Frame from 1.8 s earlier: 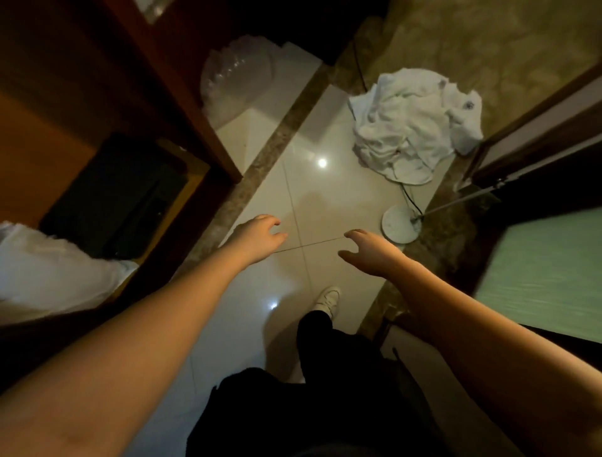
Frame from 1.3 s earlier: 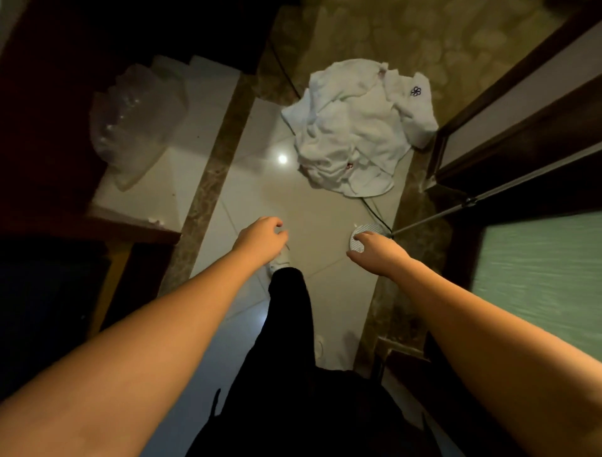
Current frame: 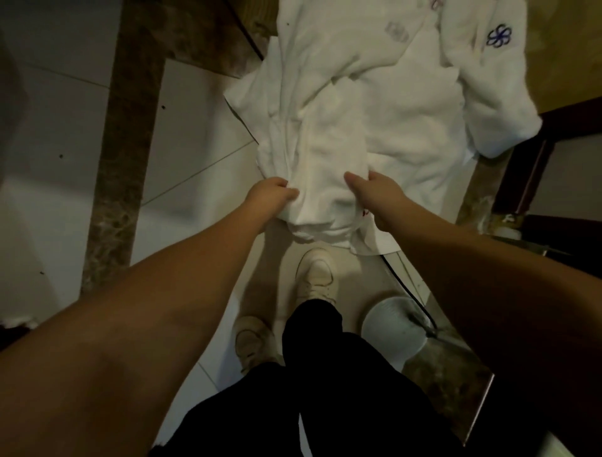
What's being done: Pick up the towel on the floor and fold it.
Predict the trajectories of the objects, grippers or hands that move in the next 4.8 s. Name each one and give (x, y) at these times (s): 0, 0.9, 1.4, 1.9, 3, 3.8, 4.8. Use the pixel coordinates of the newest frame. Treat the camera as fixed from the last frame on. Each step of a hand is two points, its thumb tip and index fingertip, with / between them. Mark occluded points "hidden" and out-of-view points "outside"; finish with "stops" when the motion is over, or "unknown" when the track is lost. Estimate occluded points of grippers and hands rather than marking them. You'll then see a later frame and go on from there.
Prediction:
white towel with blue flower: (326, 141) (366, 413) hidden hidden hidden hidden hidden

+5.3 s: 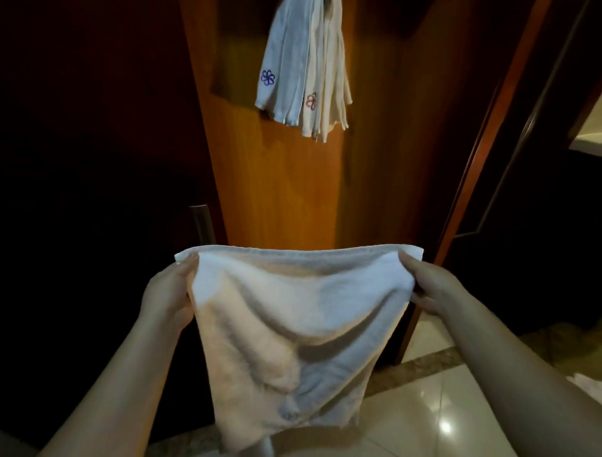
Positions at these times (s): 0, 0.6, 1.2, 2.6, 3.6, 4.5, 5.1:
white towel with blue flower: (296, 335) (310, 374) (321, 392) (373, 358) (339, 334) (339, 298) (315, 326)
left hand: (198, 253)/(209, 255) (291, 294)/(300, 295) (298, 311)/(329, 308) (321, 336)/(303, 338) (279, 253)/(276, 251) (279, 216)/(305, 216) (269, 244)/(290, 248)
right hand: (394, 253)/(392, 263) (322, 287)/(307, 307) (317, 315)/(316, 330) (392, 257)/(382, 265) (404, 241)/(385, 246) (449, 184)/(415, 191) (395, 269)/(373, 260)

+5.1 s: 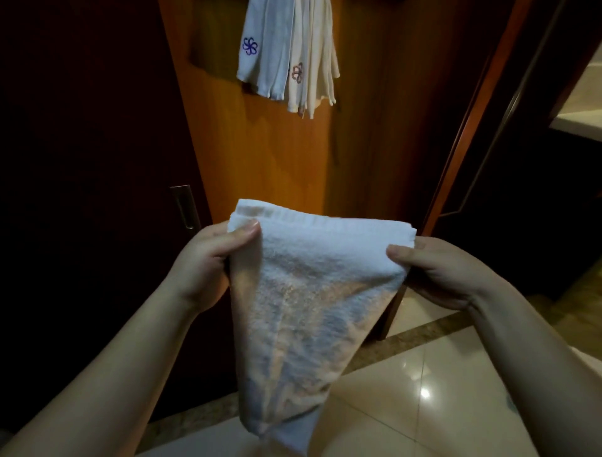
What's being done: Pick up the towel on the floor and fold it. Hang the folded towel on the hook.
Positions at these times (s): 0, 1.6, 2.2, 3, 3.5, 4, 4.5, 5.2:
white towel with blue flower: (306, 306) (316, 328) (318, 328) (349, 266) (328, 272) (330, 250) (357, 198) (368, 83)
left hand: (257, 223)/(279, 227) (303, 291)/(308, 258) (312, 244)/(287, 211) (344, 242)/(352, 230) (325, 162)/(309, 171) (310, 127)/(308, 141) (306, 161)/(318, 187) (308, 210)/(310, 189)
right hand: (386, 246)/(363, 239) (333, 289)/(309, 289) (346, 243)/(322, 242) (391, 113)/(355, 119) (365, 244)/(326, 264) (364, 292)/(324, 285) (399, 122)/(363, 139) outside/(388, 40)

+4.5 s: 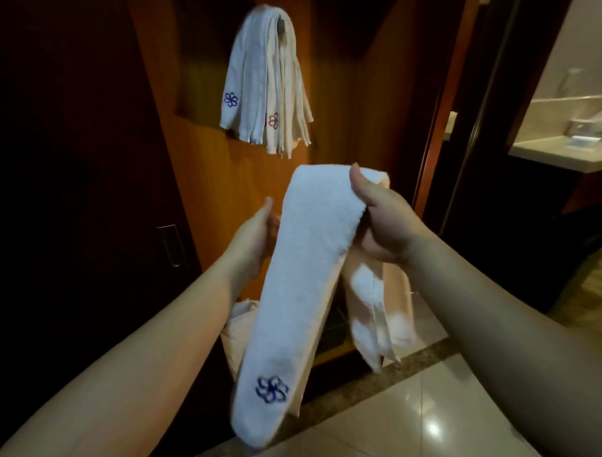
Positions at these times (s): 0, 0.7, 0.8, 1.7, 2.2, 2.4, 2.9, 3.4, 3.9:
white towel with blue flower: (320, 231) (322, 134) (325, 134) (308, 91) (293, 108) (292, 101) (298, 38) outside (261, 7)
left hand: (277, 200)/(291, 222) (283, 243)/(283, 224) (281, 257)/(280, 243) (276, 108)/(294, 112) (240, 114)/(245, 119) (238, 95)/(248, 99) (251, 20)/(259, 25) outside outside/(233, 6)
right hand: (347, 167)/(322, 180) (337, 74)/(336, 102) (347, 75)/(351, 103) (322, 39)/(329, 71) (343, 79)/(354, 93) (357, 78)/(360, 96) (347, 18)/(344, 33) outside outside/(297, 17)

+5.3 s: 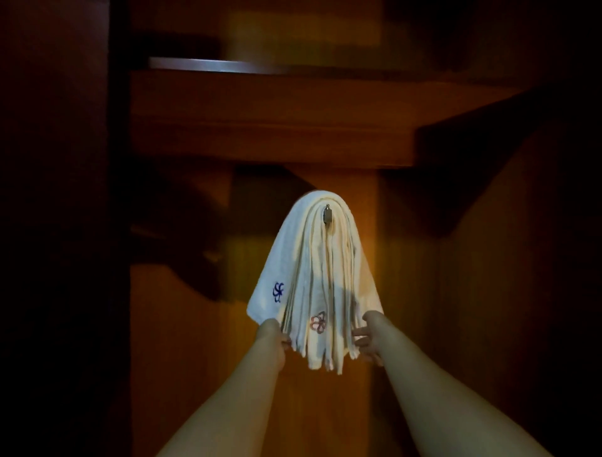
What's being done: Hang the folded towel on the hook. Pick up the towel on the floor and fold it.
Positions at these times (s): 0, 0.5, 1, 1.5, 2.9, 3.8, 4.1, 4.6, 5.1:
white towel with blue flower: (318, 200) (264, 298) stops
left hand: (280, 331)/(291, 330) (277, 389)/(276, 389) outside unknown
right hand: (360, 321)/(352, 332) (373, 386)/(372, 409) outside unknown

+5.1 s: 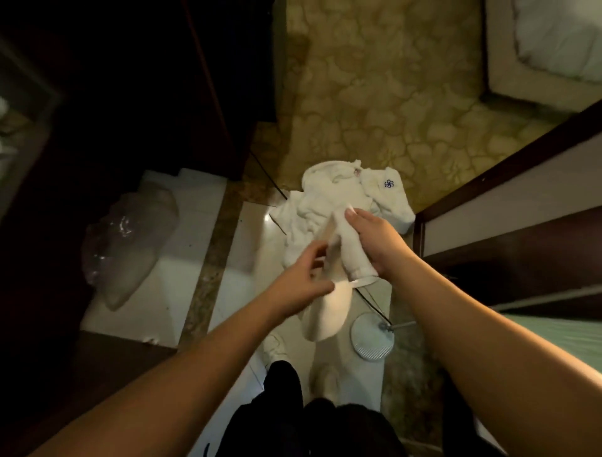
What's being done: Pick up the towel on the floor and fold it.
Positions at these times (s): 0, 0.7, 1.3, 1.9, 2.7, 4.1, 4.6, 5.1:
white towel with red flower: (337, 273) outside hidden hidden hidden hidden hidden hidden
left hand: (338, 282)/(333, 247) outside unknown
right hand: (346, 209)/(336, 218) outside unknown

